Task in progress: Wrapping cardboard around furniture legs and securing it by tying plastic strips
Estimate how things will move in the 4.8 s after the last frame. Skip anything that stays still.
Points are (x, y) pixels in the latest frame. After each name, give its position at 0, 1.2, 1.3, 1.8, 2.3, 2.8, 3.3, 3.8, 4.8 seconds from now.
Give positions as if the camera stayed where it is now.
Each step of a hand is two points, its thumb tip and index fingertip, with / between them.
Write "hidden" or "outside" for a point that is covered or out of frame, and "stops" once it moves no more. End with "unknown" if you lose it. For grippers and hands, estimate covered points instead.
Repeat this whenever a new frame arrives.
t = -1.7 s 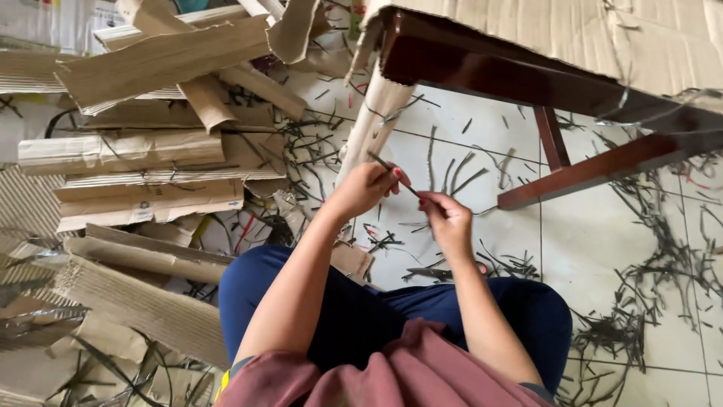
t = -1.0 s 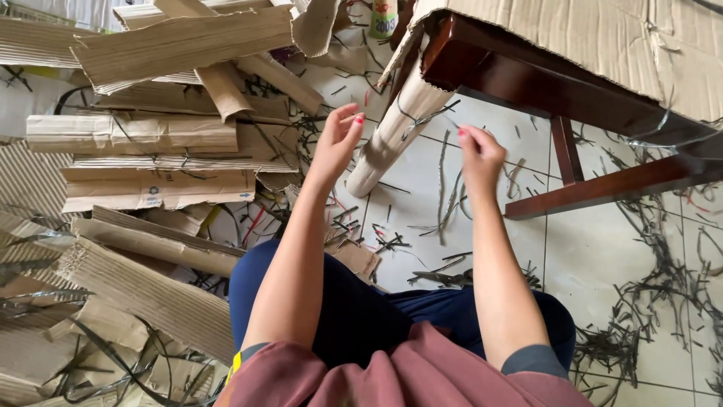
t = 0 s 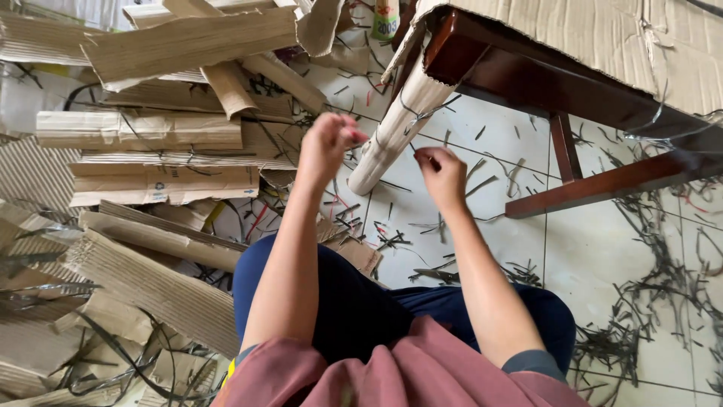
dark plastic tying strip: (393, 140) (397, 146) (396, 144) (388, 157) (393, 148) (399, 150) (401, 146) stops
left hand: (352, 129)/(353, 120) (390, 147)/(394, 142) (388, 143)/(390, 138) (377, 136)/(373, 132) (392, 167)/(398, 159) (399, 164)/(397, 155) (398, 150)/(401, 147) (401, 153)/(401, 150) (404, 164)/(403, 160)
right hand: (418, 155)/(418, 154) (391, 155)/(392, 159) (393, 152)/(392, 155) (394, 166)/(394, 163) (400, 157)/(398, 160) (409, 149)/(409, 150) (409, 153)/(416, 151) (399, 165)/(401, 160) (409, 156)/(405, 146)

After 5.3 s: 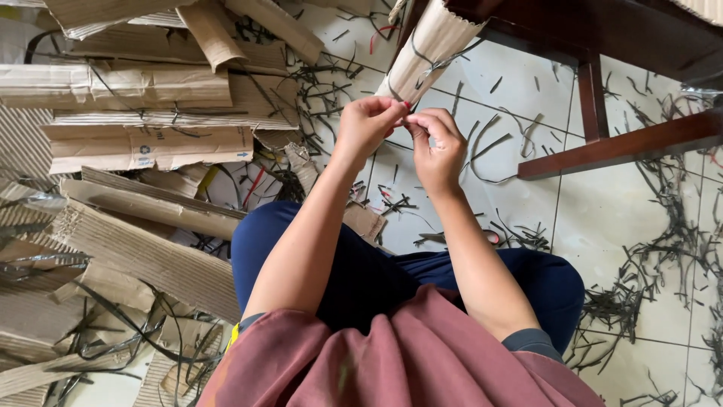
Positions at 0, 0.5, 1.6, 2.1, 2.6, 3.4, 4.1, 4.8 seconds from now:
left hand: (402, 106)/(401, 111) (395, 109)/(396, 112) (378, 101)/(384, 116) (381, 95)/(389, 113) (394, 106)/(395, 106) (395, 110)/(382, 85) (399, 115)/(393, 118) (392, 105)/(382, 98)
right hand: (406, 114)/(406, 119) (404, 109)/(399, 107) (380, 127)/(385, 135) (403, 123)/(407, 129) (397, 125)/(395, 128) (400, 97)/(399, 102) (390, 120)/(395, 125) (421, 108)/(438, 96)

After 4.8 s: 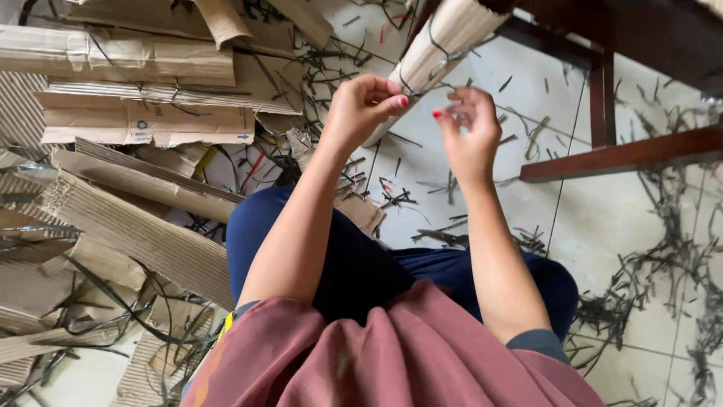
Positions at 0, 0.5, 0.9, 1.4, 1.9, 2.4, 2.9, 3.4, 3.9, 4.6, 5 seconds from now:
scissors with black and red handles: hidden hidden (503, 232) (503, 232) (476, 217) (422, 204) (425, 211) (458, 187) (453, 185) (441, 169) (436, 162)
left hand: (409, 101)/(399, 93) (397, 104)/(398, 103) (432, 118)/(431, 119) (428, 111)/(415, 107) (420, 103)/(410, 99) (418, 114)/(414, 105) (396, 91)/(402, 99) (416, 109)/(405, 106) (406, 112)/(398, 111) (403, 119)/(395, 113) (403, 123)/(393, 119)
right hand: (437, 106)/(456, 95) (444, 95)/(445, 101) (421, 132)/(424, 135) (458, 217)/(455, 222) (460, 215)/(465, 210) (432, 203)/(431, 204) (442, 232)/(443, 221) (472, 234)/(457, 209) (463, 225)/(455, 201) (449, 196)/(445, 183) (460, 178)/(458, 194)

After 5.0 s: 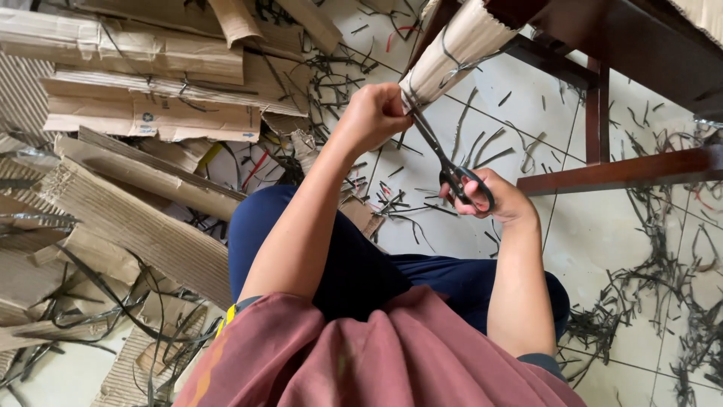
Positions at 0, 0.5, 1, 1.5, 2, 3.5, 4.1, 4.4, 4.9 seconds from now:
dark plastic tying strip: (409, 97) (432, 87) stops
dark plastic tying strip: (460, 127) (460, 127) (460, 127) (460, 127) (460, 127) (449, 139) (429, 185) (454, 184) (454, 181)
scissors with black and red handles: (443, 161) (455, 205) (485, 184) (480, 178) (467, 155) (417, 212) stops
left hand: (408, 123)/(399, 118) (440, 98)/(438, 56) (461, 64)/(456, 53) (463, 58)/(461, 47) (439, 72)/(433, 63) (412, 206)/(407, 198) (424, 197)/(447, 166) (458, 193)/(452, 205) (434, 151)/(444, 162)
right hand: (465, 178)/(461, 195) (461, 234)/(449, 219) (485, 223)/(460, 210) (486, 215)/(451, 204) (502, 181)/(447, 195) (445, 185)/(447, 184) (440, 193)/(438, 197) (467, 178)/(466, 154) (463, 188)/(455, 189)

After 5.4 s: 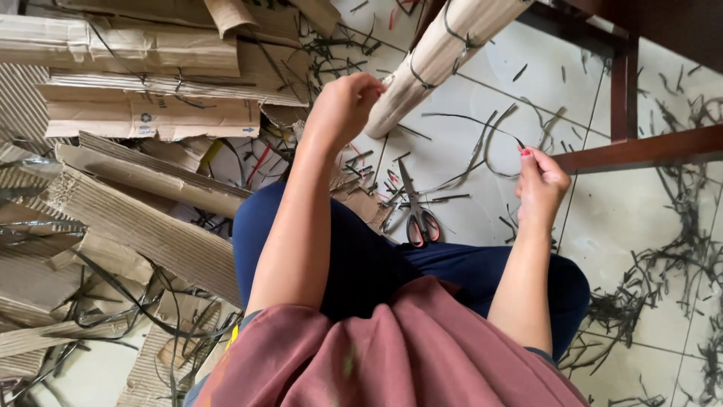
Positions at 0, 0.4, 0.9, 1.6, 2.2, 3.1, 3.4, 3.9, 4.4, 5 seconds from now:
dark plastic tying strip: (508, 136) (498, 109) (451, 95) (396, 120) (407, 127) (396, 114) (392, 120) (391, 119) (393, 115) (401, 121)
left hand: (376, 95)/(382, 93) (361, 99)/(365, 85) (362, 70)/(351, 64) (359, 121)/(357, 124) (399, 116)/(403, 119) (392, 127)/(389, 102) (389, 130)/(392, 129) (378, 122)/(383, 131) (370, 113)/(380, 120) (398, 131)/(402, 129)
right hand: (528, 152)/(526, 145) (531, 140)/(529, 132) (474, 115)/(469, 110) (418, 123)/(415, 118) (401, 132)/(407, 133) (392, 122)/(393, 126) (393, 127)/(393, 128) (399, 137)/(403, 141) (408, 132)/(405, 136) (398, 141)/(403, 138)

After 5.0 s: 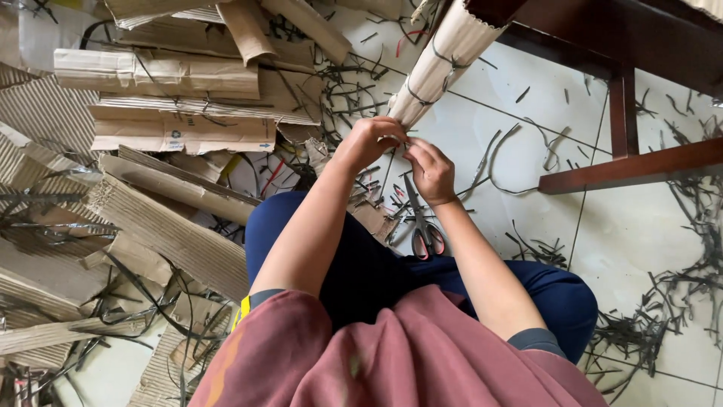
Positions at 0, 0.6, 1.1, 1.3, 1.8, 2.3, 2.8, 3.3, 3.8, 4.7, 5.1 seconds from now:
scissors with black and red handles: (420, 219) (420, 219) (420, 219) (420, 219) (420, 219) (420, 219) (420, 219) (420, 219) (420, 219) (445, 206) (456, 207)
left hand: (402, 144)/(405, 141) (404, 140)/(401, 133) (396, 149)/(398, 115) (392, 143)/(393, 105) (389, 134)/(399, 105) (398, 136)/(397, 135) (398, 137)/(399, 143) (355, 122)/(359, 123) (402, 144)/(400, 142) (405, 146)/(410, 145) (397, 148)/(411, 149)
right hand: (401, 152)/(406, 149) (399, 143)/(408, 141) (402, 139)/(402, 141) (405, 134)/(401, 134) (402, 134)/(398, 133) (405, 136)/(404, 137) (404, 141)/(401, 146) (431, 140)/(432, 142) (412, 147)/(413, 145) (434, 202)/(438, 201) (450, 236)/(457, 231)

